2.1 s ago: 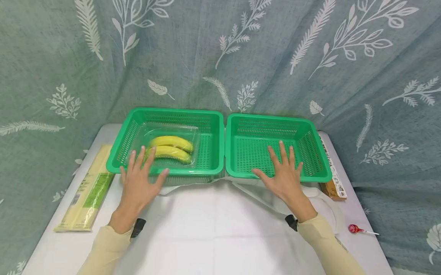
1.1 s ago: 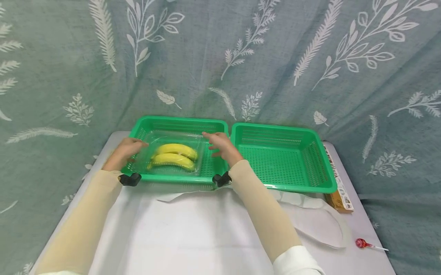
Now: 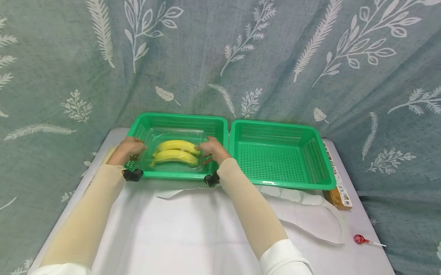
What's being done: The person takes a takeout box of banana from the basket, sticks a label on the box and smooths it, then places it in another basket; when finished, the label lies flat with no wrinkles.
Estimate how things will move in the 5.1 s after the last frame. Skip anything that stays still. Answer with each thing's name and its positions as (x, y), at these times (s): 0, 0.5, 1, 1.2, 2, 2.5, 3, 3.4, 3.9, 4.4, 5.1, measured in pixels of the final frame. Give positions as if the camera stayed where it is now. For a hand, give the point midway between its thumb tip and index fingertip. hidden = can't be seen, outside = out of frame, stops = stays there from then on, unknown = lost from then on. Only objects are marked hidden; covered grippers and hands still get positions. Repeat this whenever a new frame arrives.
clear plastic box of bananas: (174, 150) (176, 147) (182, 139) (185, 138) (204, 183) (216, 220) (220, 230) stops
long white label backing strip: (283, 193) (283, 193) (283, 193) (283, 193) (283, 193) (283, 193) (283, 193) (283, 193) (283, 193) (283, 193) (271, 187)
left hand: (137, 144) (137, 140) (140, 130) (142, 126) (156, 164) (173, 200) (178, 213) (179, 213) (167, 194) (165, 190) (165, 190)
right hand: (194, 142) (195, 137) (204, 128) (210, 126) (240, 172) (246, 209) (247, 220) (247, 221) (246, 220) (252, 217) (247, 209)

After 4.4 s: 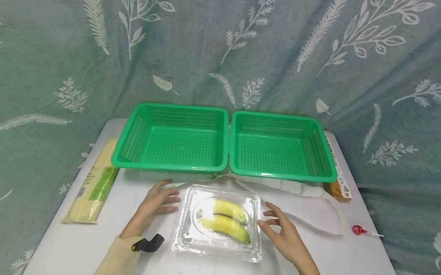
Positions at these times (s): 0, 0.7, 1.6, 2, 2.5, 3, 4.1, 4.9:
small banana sticker label: hidden hidden (186, 181) (178, 180) hidden hidden (177, 178) (190, 177)
right hand: (252, 210) (247, 203) (188, 184) (173, 182) (167, 182) (167, 182) (175, 177) (188, 175)

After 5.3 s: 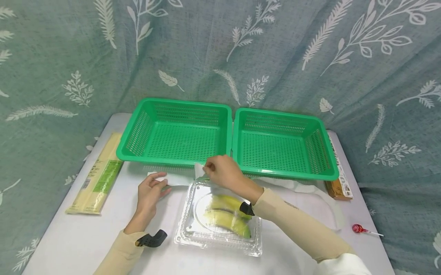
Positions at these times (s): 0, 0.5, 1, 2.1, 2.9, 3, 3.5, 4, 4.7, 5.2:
small banana sticker label: (199, 170) (203, 173) (214, 187) (214, 211) (219, 213) (221, 214) stops
left hand: (158, 176) (158, 181) (146, 175) (201, 195) (203, 199) (206, 201) (206, 206) (208, 205) stops
right hand: (196, 170) (197, 176) (208, 189) (213, 208) (214, 201) stops

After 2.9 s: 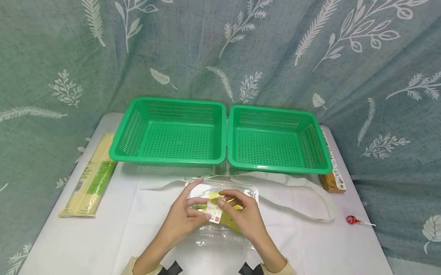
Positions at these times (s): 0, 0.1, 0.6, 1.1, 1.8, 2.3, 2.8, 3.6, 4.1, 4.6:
left hand: (199, 197) (202, 199) (202, 204) (204, 203) (205, 202) (206, 200) (207, 200) (214, 206) (213, 213) (211, 213)
right hand: (210, 198) (210, 199) (209, 201) (209, 200) (211, 199) (211, 199) (213, 199) (215, 195) (213, 211) (213, 220)

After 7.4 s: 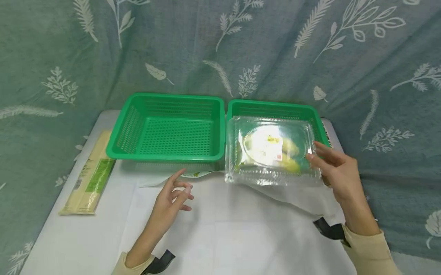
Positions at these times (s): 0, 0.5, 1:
clear plastic box of bananas: (271, 151) (279, 129) (268, 133)
small banana sticker label: (274, 147) (277, 121) (267, 126)
left hand: (181, 178) (178, 185) (178, 189)
right hand: (302, 149) (300, 123) (286, 126)

